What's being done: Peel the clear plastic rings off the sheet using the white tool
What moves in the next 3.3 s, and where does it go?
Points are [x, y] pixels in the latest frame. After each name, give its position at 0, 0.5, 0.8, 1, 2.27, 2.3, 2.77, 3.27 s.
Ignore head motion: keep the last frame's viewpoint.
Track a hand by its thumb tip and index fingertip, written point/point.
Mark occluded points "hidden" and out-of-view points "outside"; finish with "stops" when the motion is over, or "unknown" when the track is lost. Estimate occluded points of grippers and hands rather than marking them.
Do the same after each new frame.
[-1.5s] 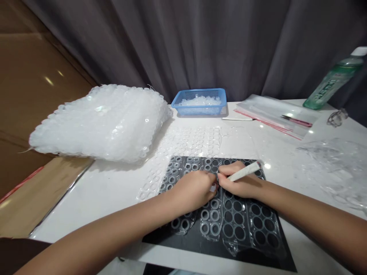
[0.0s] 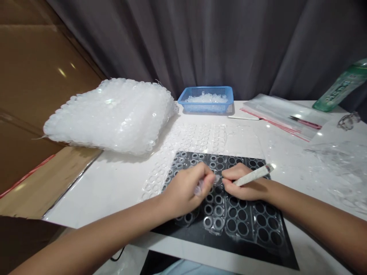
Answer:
white pen-shaped tool: [250, 176] [260, 181] [258, 183] [259, 185] [261, 197] [261, 198] [271, 209] [270, 219]
bunch of clear plastic rings: [199, 188] [213, 207] [215, 207] [214, 206] [206, 228] [203, 229] [208, 229] [209, 232]
left hand: [213, 178]/[210, 183] [218, 200]/[215, 199] [216, 201]/[215, 200] [217, 202]/[217, 201] [217, 219]/[217, 220] [215, 217]/[216, 218] [219, 231]/[214, 224] [218, 230]/[216, 222]
right hand: [225, 182]/[238, 184] [228, 189]/[243, 197] [226, 191]/[241, 199] [226, 192]/[242, 196] [229, 203]/[241, 205] [229, 203]/[241, 205] [231, 216]/[247, 225] [229, 217]/[243, 222]

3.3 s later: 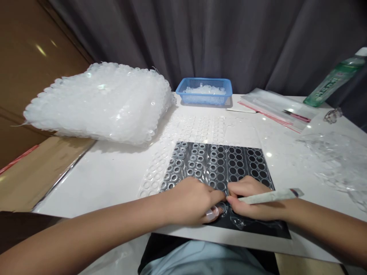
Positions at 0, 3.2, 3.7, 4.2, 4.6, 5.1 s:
white pen-shaped tool: [267, 197] hidden hidden hidden [269, 218] [264, 219]
left hand: [219, 210]/[217, 204] [347, 182]/[343, 167] outside [259, 172]/[249, 171] [210, 208]/[208, 204] [212, 212]/[209, 208]

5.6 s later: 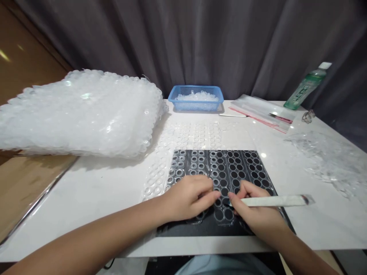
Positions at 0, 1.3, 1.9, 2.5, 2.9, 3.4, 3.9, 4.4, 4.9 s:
white pen-shaped tool: [272, 201] [261, 196] [256, 178] [246, 178] [241, 170] [244, 165] [241, 163] [239, 160] [236, 152]
left hand: [217, 193]/[207, 201] [218, 197]/[214, 197] [216, 175]/[208, 179] [207, 159]/[203, 170] [212, 178]/[210, 176] [205, 152]/[198, 160] [211, 170]/[210, 167] [198, 140]/[198, 145] [212, 164]/[211, 162]
right hand: [232, 196]/[244, 206] [226, 188]/[237, 197] [225, 176]/[234, 183] [221, 177]/[229, 183] [219, 168]/[225, 175] [219, 165]/[226, 170] [217, 162]/[223, 167] [217, 159]/[222, 163] [217, 154]/[221, 158]

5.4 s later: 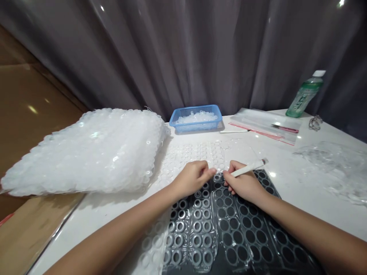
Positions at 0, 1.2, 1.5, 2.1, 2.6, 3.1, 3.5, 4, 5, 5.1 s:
white pen-shaped tool: [247, 169] [239, 160] [237, 162] [238, 162] [239, 161] [245, 158] [220, 173] [223, 175] [247, 146] [250, 145]
bunch of clear plastic rings: hidden hidden hidden hidden [207, 164] [201, 156] [203, 163] [204, 165] [205, 159] [205, 160]
left hand: [213, 169]/[205, 177] [216, 175]/[215, 174] [214, 165]/[212, 170] [217, 172]/[215, 174] [216, 163]/[214, 169] [212, 156]/[210, 161] [208, 168]/[208, 167] [209, 167]/[209, 167] [219, 161]/[221, 154] [222, 165]/[222, 153]
right hand: [223, 175]/[229, 177] [221, 166]/[226, 168] [222, 167]/[226, 169] [222, 167]/[226, 169] [220, 167]/[225, 169] [225, 163]/[219, 162] [223, 169]/[222, 172] [225, 174]/[219, 173] [225, 152]/[226, 157] [226, 152]/[228, 157]

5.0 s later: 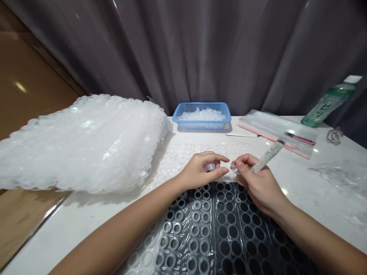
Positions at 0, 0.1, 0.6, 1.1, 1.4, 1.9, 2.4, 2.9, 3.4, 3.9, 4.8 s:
white pen-shaped tool: [264, 159] [270, 158] [272, 161] [248, 163] [232, 160] [245, 157] [242, 161] [242, 159] [241, 158] [250, 156] [241, 161]
bunch of clear plastic rings: [210, 167] [211, 168] [225, 176] [221, 171] [220, 173] [213, 172] hidden hidden hidden hidden hidden
left hand: [228, 171]/[230, 163] [231, 177]/[232, 162] [235, 185]/[241, 164] [234, 181]/[237, 157] [226, 158]/[231, 161] [223, 175]/[221, 175] [220, 172]/[218, 174] [221, 175]/[218, 177] [213, 156]/[213, 161] [217, 173]/[219, 175] [220, 166]/[216, 171]
right hand: [237, 162]/[235, 167] [238, 163]/[238, 168] [240, 163]/[238, 173] [226, 168]/[222, 166] [225, 166]/[219, 165] [229, 157]/[232, 168] [225, 165]/[232, 170] [224, 162]/[232, 169] [224, 163]/[231, 169] [229, 156]/[235, 165] [224, 164]/[230, 169]

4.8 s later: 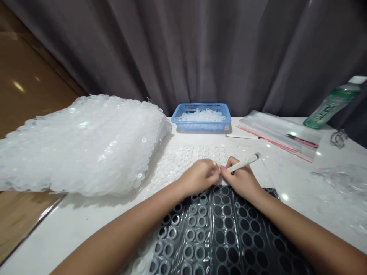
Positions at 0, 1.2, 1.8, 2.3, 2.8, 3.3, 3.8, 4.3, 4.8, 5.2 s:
white pen-shaped tool: [241, 164] [240, 161] [242, 163] [250, 152] [238, 152] [236, 151] [237, 144] [235, 145] [239, 142] [235, 143]
left hand: [218, 169]/[215, 174] [217, 172]/[215, 173] [197, 136]/[199, 138] [202, 137]/[195, 147] [215, 164]/[216, 163] [217, 156]/[215, 159] [215, 156]/[215, 156] [217, 159]/[215, 161] [213, 144]/[206, 150] [217, 154]/[216, 154]
right hand: [223, 167]/[229, 173] [222, 162]/[229, 168] [221, 163]/[228, 170] [225, 154]/[232, 161] [221, 155]/[227, 160] [221, 156]/[227, 159] [222, 148]/[227, 152] [220, 150]/[226, 154] [223, 145]/[228, 150] [220, 147]/[226, 151]

